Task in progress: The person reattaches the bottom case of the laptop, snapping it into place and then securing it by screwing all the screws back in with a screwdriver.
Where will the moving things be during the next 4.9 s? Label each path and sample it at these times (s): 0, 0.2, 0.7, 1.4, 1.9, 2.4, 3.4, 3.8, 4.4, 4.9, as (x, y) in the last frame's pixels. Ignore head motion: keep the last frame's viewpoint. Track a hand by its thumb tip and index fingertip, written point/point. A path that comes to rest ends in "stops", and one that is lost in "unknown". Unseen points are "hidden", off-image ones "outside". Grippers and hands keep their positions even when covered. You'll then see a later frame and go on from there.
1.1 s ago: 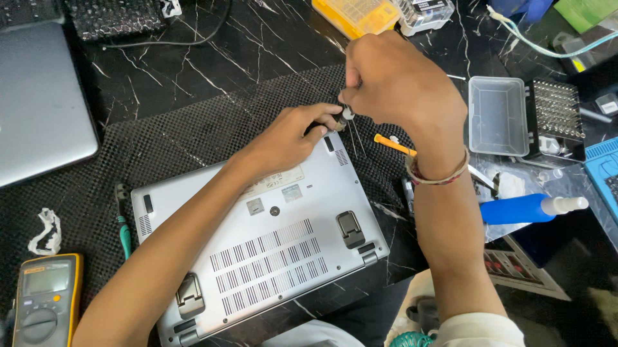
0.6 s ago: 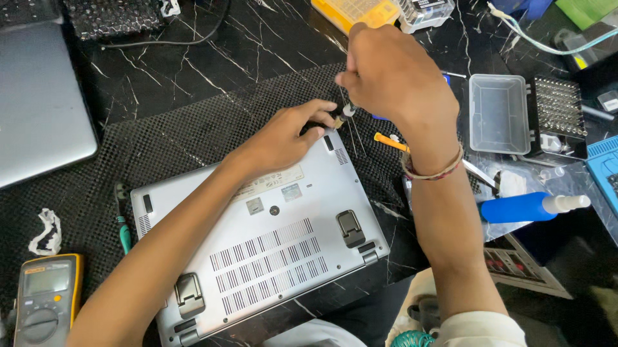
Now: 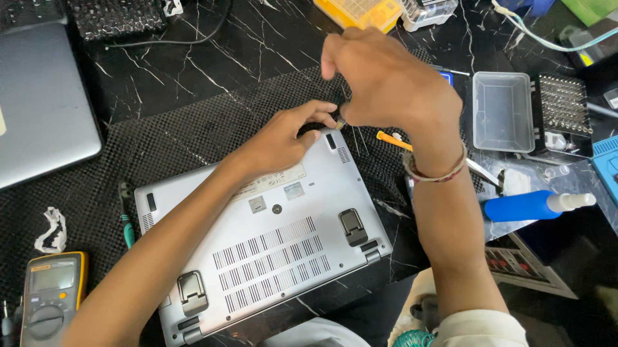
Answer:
right hand: (345, 116)/(337, 86) (346, 80)/(348, 77) (337, 121)/(344, 93) (360, 117)/(342, 92) (328, 102)/(351, 73) (346, 115)/(350, 85) (354, 114)/(354, 72) (360, 115)/(353, 84) (359, 115)/(350, 86) (341, 89)/(358, 74)

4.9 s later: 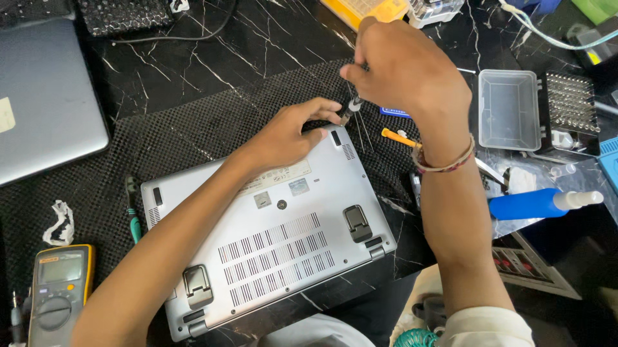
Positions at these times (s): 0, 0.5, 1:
right hand: (345, 85)/(362, 70) (356, 112)/(356, 80) (363, 111)/(356, 87)

